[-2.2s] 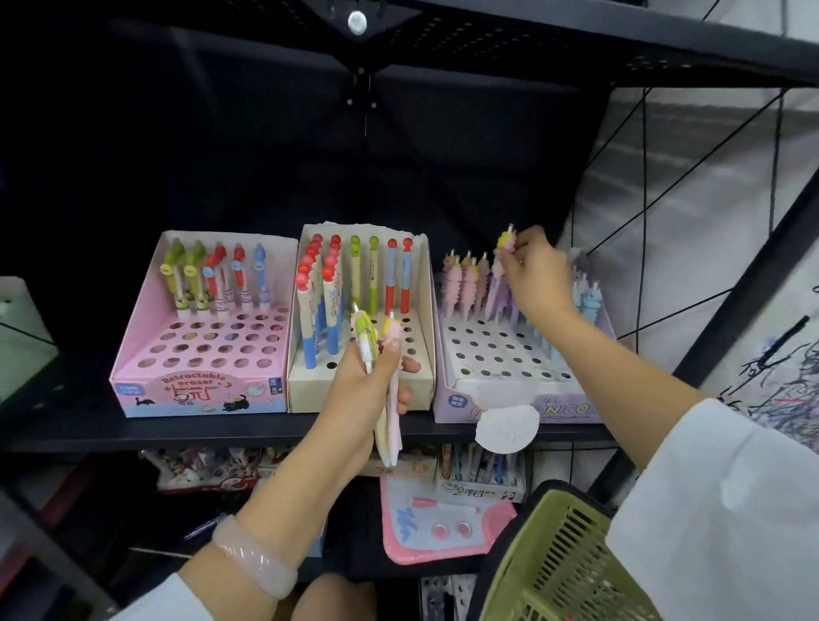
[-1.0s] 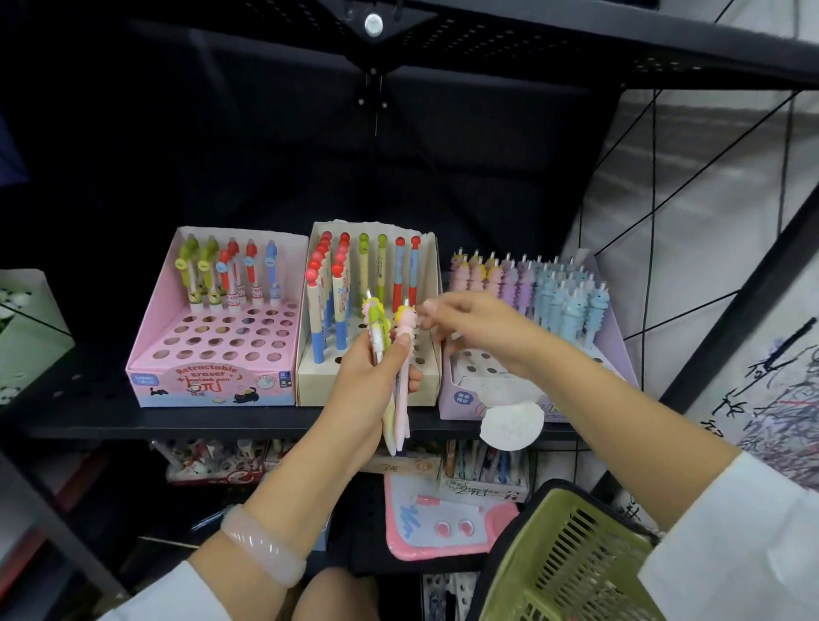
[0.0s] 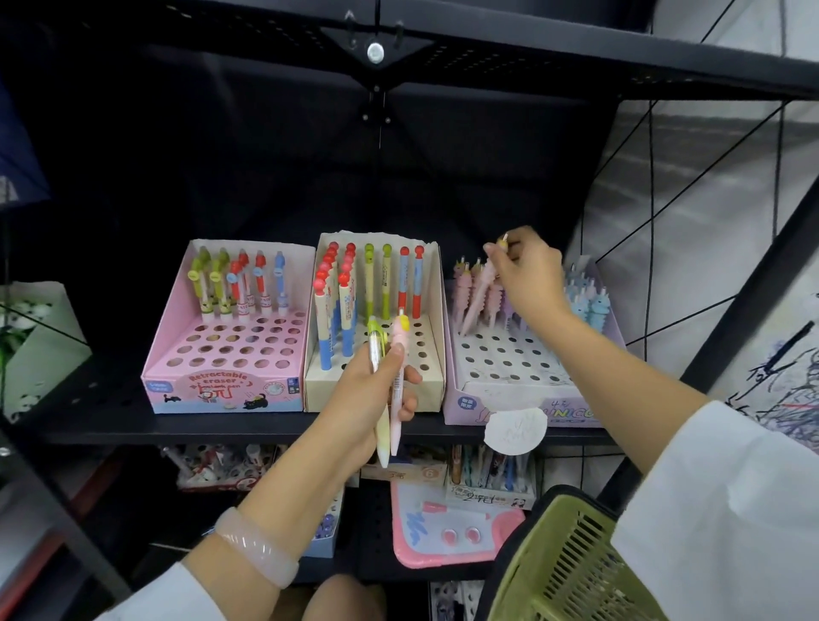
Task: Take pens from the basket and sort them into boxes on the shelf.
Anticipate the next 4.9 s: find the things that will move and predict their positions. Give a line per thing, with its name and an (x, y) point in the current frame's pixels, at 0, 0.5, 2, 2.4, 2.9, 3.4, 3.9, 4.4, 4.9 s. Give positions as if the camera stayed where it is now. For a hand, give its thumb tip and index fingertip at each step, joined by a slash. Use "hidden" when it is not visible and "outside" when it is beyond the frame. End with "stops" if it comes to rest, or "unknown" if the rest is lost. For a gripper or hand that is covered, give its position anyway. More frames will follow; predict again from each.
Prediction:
pink unicorn pen: (481, 289) (476, 289) (466, 301) stops
pink unicorn pen: (398, 382) (391, 381) (499, 286) (493, 297) hidden hidden hidden hidden hidden
green and white pen: (380, 388) (371, 391) (394, 379) (399, 379) (388, 368) (259, 255) (190, 261) (196, 286) (189, 296)
left hand: (401, 339)/(407, 339) (393, 343)/(401, 347) (396, 336)/(402, 344) (401, 344)/(414, 347) (387, 342)/(406, 350) (206, 320)/(218, 294) (145, 350)/(140, 319) (168, 354)/(170, 326) (272, 359)/(281, 326)
right hand: (489, 241)/(499, 243) (476, 244)/(491, 244) (515, 247)/(512, 242) (500, 272)/(501, 264) (428, 291)/(417, 289) (274, 210)/(277, 208) (183, 225)/(202, 221) (185, 274)/(206, 269) (328, 347)/(327, 350)

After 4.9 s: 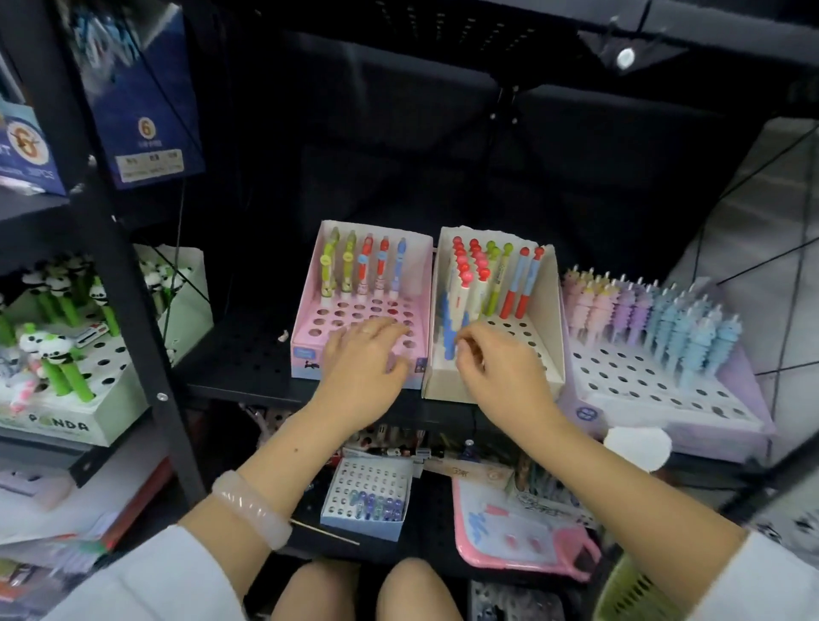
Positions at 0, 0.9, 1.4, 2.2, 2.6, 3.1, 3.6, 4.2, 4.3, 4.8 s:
red and white pen: hidden hidden hidden outside outside outside (665, 536) (463, 402) (428, 391) (393, 266)
red and white pen: hidden hidden hidden outside outside (731, 551) (638, 452) (441, 331) (405, 315) (295, 273)
red and white pen: hidden hidden hidden outside outside (752, 581) (653, 477) (455, 347) (420, 329) (316, 293)
purple unicorn pen: hidden hidden hidden outside outside (716, 556) (620, 457) (429, 336) (395, 318) (282, 280)
purple unicorn pen: hidden hidden hidden outside outside outside (600, 585) (426, 444) (394, 421) (294, 381)
left hand: (401, 345)/(406, 314) (584, 538)/(598, 534) outside outside outside outside/(752, 602) (655, 523)/(666, 510) (453, 372)/(461, 387) (419, 354)/(427, 367) (308, 314)/(313, 319)
right hand: (460, 341)/(453, 344) (632, 512)/(610, 504) outside outside/(746, 605) outside/(701, 575) (702, 563)/(680, 555) (618, 458)/(594, 469) (488, 318)/(480, 323) (448, 303)/(449, 305) (401, 224)/(409, 222)

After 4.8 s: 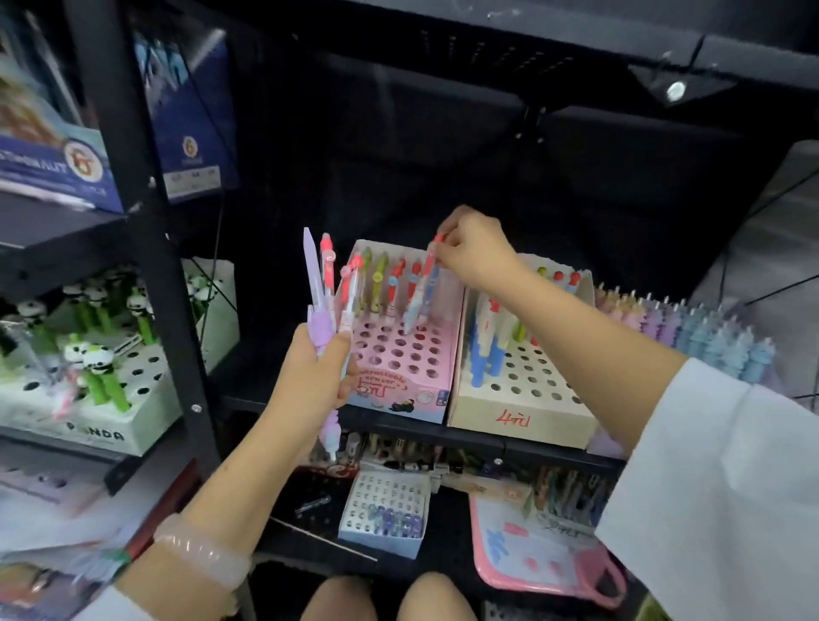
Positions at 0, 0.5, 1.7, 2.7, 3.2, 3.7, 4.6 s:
red and white pen: (424, 282) (416, 279) (407, 302) hidden hidden hidden hidden
red and white pen: (329, 288) (336, 291) (393, 284) (391, 299) stops
red and white pen: (348, 307) (352, 309) (343, 298) (408, 267) (407, 298) (408, 300) (409, 305)
purple unicorn pen: (316, 294) (322, 302) (326, 308) (341, 312) (346, 312) (369, 310) (613, 304)
purple unicorn pen: (326, 394) (329, 397) (328, 400) (322, 396) (325, 397) (344, 388) (534, 390)
left hand: (340, 328)/(345, 333) (345, 339)/(353, 339) (347, 345)/(352, 347) (354, 341)/(351, 339) (359, 341)/(355, 345) (380, 324)/(378, 338) (575, 345)/(590, 355)
right hand: (431, 241)/(438, 238) (421, 244)/(427, 237) (400, 252)/(403, 247) (408, 223)/(423, 222) (406, 282)/(424, 289) (376, 321)/(351, 306) (646, 268)/(629, 277)

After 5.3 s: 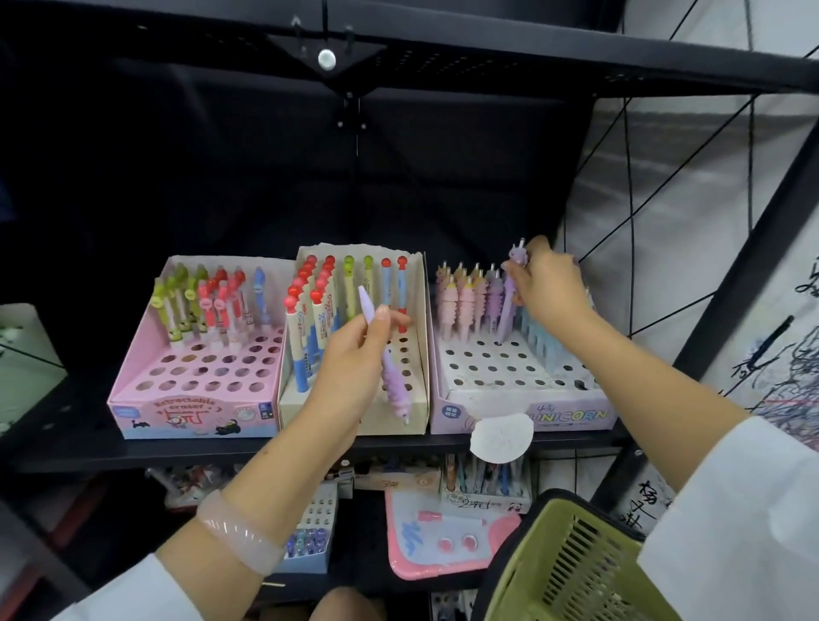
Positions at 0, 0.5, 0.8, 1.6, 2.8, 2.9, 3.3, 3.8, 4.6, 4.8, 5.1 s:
purple unicorn pen: (512, 292) (497, 310) stops
purple unicorn pen: (385, 356) (380, 333) (380, 316) (523, 295) (517, 312) stops
red and blue pen: hidden hidden hidden hidden hidden hidden hidden hidden outside (614, 617) (612, 606)
purple unicorn pen: hidden hidden hidden hidden hidden hidden hidden hidden hidden outside (598, 615)
left hand: (379, 303)/(410, 322) (365, 308)/(389, 315) (360, 307)/(384, 306) (418, 357)/(423, 327) (428, 365)/(437, 338) (429, 367)/(439, 342) (498, 434)/(517, 417) outside outside outside outside
right hand: (509, 259)/(525, 261) (509, 310)/(515, 295) (472, 290)/(470, 307) (526, 250)/(543, 249) (528, 293)/(524, 279) (529, 300)/(523, 278) (554, 338)/(536, 328) outside outside outside (581, 617)/(593, 618)

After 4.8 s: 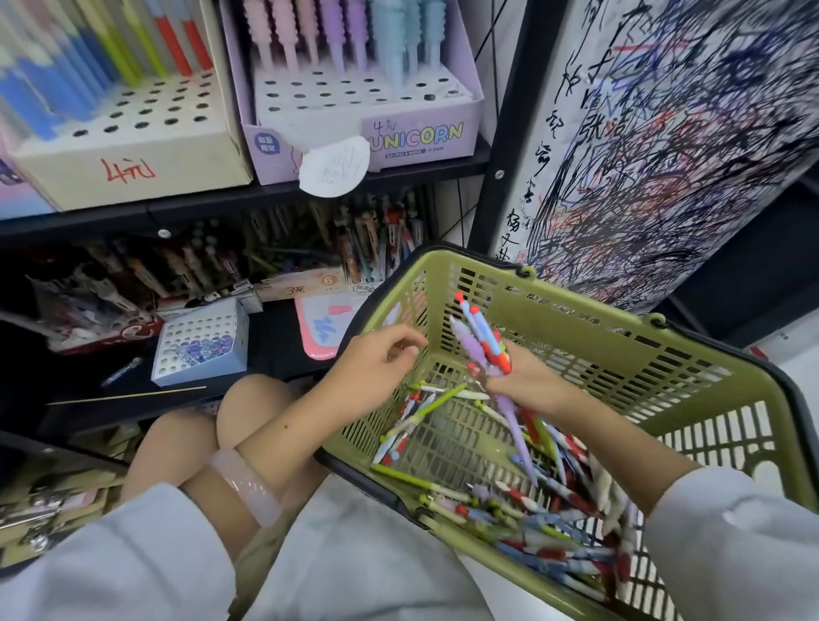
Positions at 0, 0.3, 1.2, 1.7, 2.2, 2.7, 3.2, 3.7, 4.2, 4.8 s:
red and blue pen: (489, 339) (476, 333) (312, 173) outside outside outside outside stops
red and blue pen: (479, 330) (463, 310) (320, 234) (167, 136) (36, 88) (26, 82) outside outside (188, 7) outside
green ball-top pen: hidden (463, 402) (324, 265) (188, 177) (73, 131) (66, 127) (72, 136) (68, 143) (78, 145) (79, 113)
purple unicorn pen: (484, 361) (451, 320) (283, 189) (105, 69) outside outside outside outside outside outside
purple unicorn pen: (512, 420) (451, 390) (274, 297) (125, 222) (5, 174) outside (5, 176) outside (2, 177) (12, 170)
left hand: (418, 343)/(434, 344) (461, 348)/(462, 341) (311, 265)/(315, 275) (153, 170)/(177, 191) (24, 125)/(52, 139) (20, 118)/(45, 134) (27, 129)/(48, 160) (15, 134)/(48, 163) (20, 138)/(54, 160) (30, 128)/(73, 153)
right hand: (481, 385)/(484, 367) (438, 327)/(445, 322) (322, 145)/(308, 160) outside outside outside outside outside outside (35, 32)/(28, 47)

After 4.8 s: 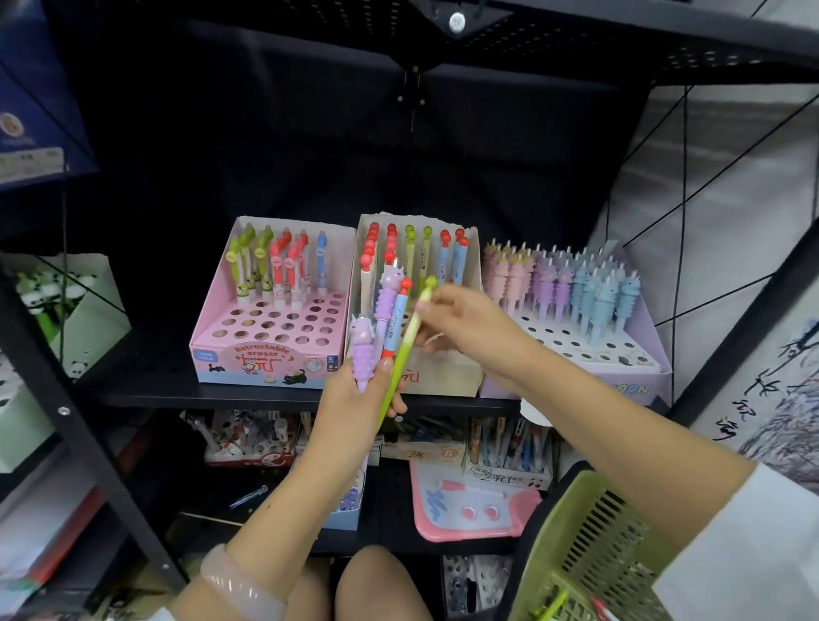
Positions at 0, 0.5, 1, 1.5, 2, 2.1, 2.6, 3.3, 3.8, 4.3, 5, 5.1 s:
green ball-top pen: (406, 346) (432, 263) (424, 274) stops
purple unicorn pen: (385, 314) (370, 312) (365, 312) (428, 286) (568, 287) (568, 288) (550, 300) stops
red and blue pen: (394, 330) (377, 333) (373, 334) (427, 335) (464, 342) (462, 342) (465, 342) (487, 255) (443, 279) stops
purple unicorn pen: (362, 379) (341, 377) (336, 376) (388, 376) (428, 383) (427, 383) (432, 384) (396, 386) (380, 384) (459, 321) (584, 291) (584, 289)
left hand: (384, 356)/(401, 375) (362, 355)/(380, 370) (358, 357)/(375, 370) (411, 354)/(428, 376) (449, 360)/(469, 365) (450, 360)/(469, 363) (454, 361)/(474, 363) (418, 360)/(428, 370) (387, 362)/(407, 355) (446, 355)/(447, 323) (470, 366)/(480, 343) (468, 368)/(478, 343)
right hand: (414, 308)/(410, 316) (432, 231)/(443, 237) (405, 243)/(409, 284) (444, 253)/(430, 270) (583, 255)/(588, 260) (584, 257)/(587, 263) (565, 289)/(565, 301) (512, 215)/(507, 230) (443, 270)/(453, 282) (477, 273)/(467, 274) (599, 253)/(596, 241) (598, 252)/(600, 238)

